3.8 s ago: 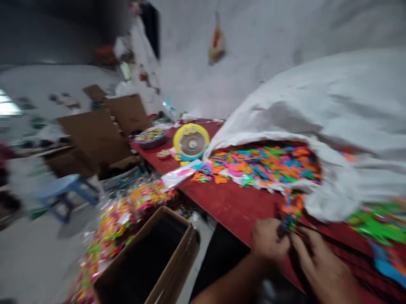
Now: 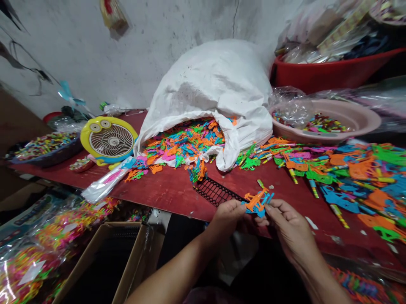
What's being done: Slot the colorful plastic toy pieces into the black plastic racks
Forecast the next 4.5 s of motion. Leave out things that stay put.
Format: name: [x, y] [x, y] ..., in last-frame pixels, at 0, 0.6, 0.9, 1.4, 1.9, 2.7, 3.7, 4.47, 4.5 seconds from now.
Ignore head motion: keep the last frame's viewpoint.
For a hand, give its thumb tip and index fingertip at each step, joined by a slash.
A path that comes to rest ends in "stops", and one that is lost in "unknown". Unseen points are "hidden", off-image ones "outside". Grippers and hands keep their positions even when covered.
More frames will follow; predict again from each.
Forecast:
blue and orange toy gun: [258, 203] [260, 205] [247, 210] [249, 206] [249, 204] [252, 210] [253, 203] [266, 217] [266, 217]
left hand: [252, 204]/[253, 217] [246, 214]/[255, 225] [244, 221]/[252, 237] [240, 209]/[247, 217] [244, 207]/[249, 215] [247, 212]/[257, 221] [245, 208]/[257, 224] [253, 215]/[261, 228] [252, 214]/[260, 227]
right hand: [264, 205]/[263, 205] [259, 215]/[251, 200] [249, 217]/[244, 214] [253, 208]/[251, 207] [257, 207]/[252, 208] [261, 212]/[254, 201] [264, 209]/[256, 208] [266, 219]/[260, 195] [269, 218]/[261, 196]

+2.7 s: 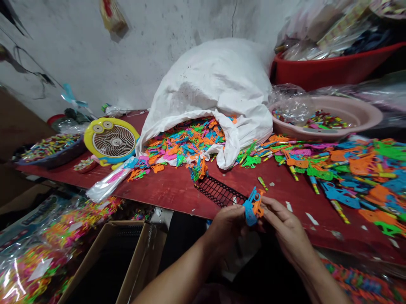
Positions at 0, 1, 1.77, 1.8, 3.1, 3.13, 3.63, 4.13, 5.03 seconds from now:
blue and orange toy gun: [253, 207] [253, 200] [266, 213] [266, 213] [251, 209] [250, 209] [247, 211] [243, 204] [245, 208]
left hand: [248, 208]/[258, 217] [245, 204]/[258, 220] [253, 211]/[262, 224] [252, 210]/[261, 223] [246, 213]/[243, 215] [247, 214]/[243, 216] [250, 217]/[252, 223] [241, 209]/[252, 219] [241, 215]/[250, 232]
right hand: [261, 209]/[255, 198] [264, 205]/[257, 204] [267, 214]/[260, 192] [269, 214]/[261, 193] [265, 206]/[262, 194] [265, 205]/[262, 193] [258, 200]/[255, 191] [258, 198]/[255, 192] [248, 200]/[251, 197]

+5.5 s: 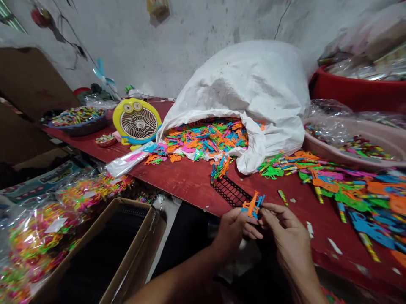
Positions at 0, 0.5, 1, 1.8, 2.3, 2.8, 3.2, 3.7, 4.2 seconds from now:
black plastic rack: [235, 193] [235, 193] [235, 193] [235, 193] [235, 193] [235, 193] [238, 198] [263, 203] [268, 203]
blue and orange toy gun: [254, 206] [250, 204] [254, 208] [176, 176] [159, 170] stops
blue toy gun with orange disc: hidden hidden hidden [380, 227] [367, 228] [322, 213] [273, 197] [274, 198] [259, 199]
left hand: [250, 210]/[259, 220] [248, 211]/[255, 215] [250, 212]/[255, 217] [179, 182]/[177, 184] [170, 180]/[162, 176] [208, 184]/[209, 174] [214, 187]/[215, 184] [241, 211]/[234, 211] [239, 211]/[235, 211]
right hand: [262, 209]/[264, 206] [252, 212]/[252, 210] [264, 209]/[267, 206] [355, 233]/[354, 231] [386, 253]/[385, 250] [299, 220]/[300, 222] [260, 203]/[261, 213] [260, 204]/[261, 215] [251, 208]/[256, 223]

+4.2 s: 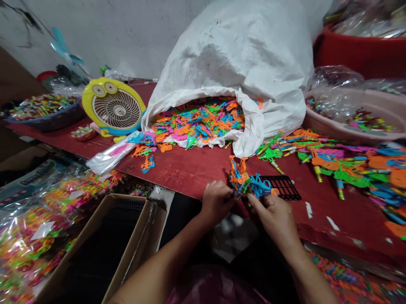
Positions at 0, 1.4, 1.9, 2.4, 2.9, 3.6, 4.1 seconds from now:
black plastic rack: [268, 187] [265, 189] [265, 189] [273, 190] [279, 191] [266, 197] [245, 190]
blue toy gun with orange disc: [259, 187] [251, 186] [249, 185] hidden hidden hidden hidden
left hand: [237, 198]/[233, 198] [237, 198]/[232, 199] [236, 200]/[232, 198] [263, 186]/[261, 180] [260, 186]/[262, 179] [232, 188]/[229, 180] [226, 183]/[224, 167]
right hand: [250, 196]/[255, 210] [245, 197]/[251, 207] [243, 195]/[251, 206] [242, 196]/[239, 197] [242, 197]/[237, 196] [289, 149]/[282, 144] unknown

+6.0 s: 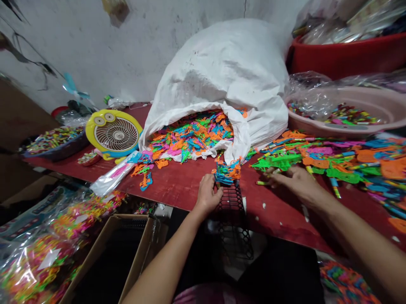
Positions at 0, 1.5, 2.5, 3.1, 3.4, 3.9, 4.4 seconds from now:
black plastic rack: [233, 213] [228, 214] [226, 218] [225, 214] [226, 220] [231, 219] [227, 209]
green toy gun: [278, 162] [248, 185] [232, 182] [228, 180] stops
left hand: [221, 188]/[221, 182] [221, 188]/[221, 180] [221, 188]/[221, 180] [211, 187]/[209, 176] [239, 178]/[238, 172] [243, 175]/[243, 175] [215, 186]/[207, 173]
right hand: [267, 174]/[266, 176] [240, 191]/[251, 204] [236, 190]/[242, 191] [237, 192]/[239, 191] [235, 189]/[239, 193] [235, 186]/[235, 186] [317, 188]/[316, 190]

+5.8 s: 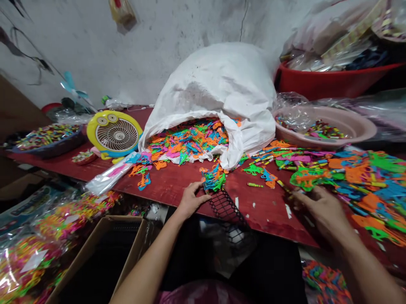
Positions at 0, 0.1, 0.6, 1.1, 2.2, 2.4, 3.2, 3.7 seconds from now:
black plastic rack: [227, 211] [238, 209] [249, 197] [251, 194] [256, 197] stops
orange and green toy gun: [308, 180] [286, 184] [264, 195] [249, 192] hidden hidden hidden hidden
left hand: [210, 196]/[208, 186] [217, 198]/[211, 191] [234, 209]/[228, 208] [234, 208]/[228, 207] [250, 196]/[249, 184] [247, 193]/[247, 188] [242, 201]/[239, 183] [234, 203]/[220, 182]
right hand: [291, 189]/[298, 193] [277, 192]/[281, 196] [249, 201]/[250, 209] [242, 202]/[248, 215] [237, 204]/[233, 204] [237, 205]/[235, 209] [256, 199]/[249, 195] [286, 180]/[284, 182]

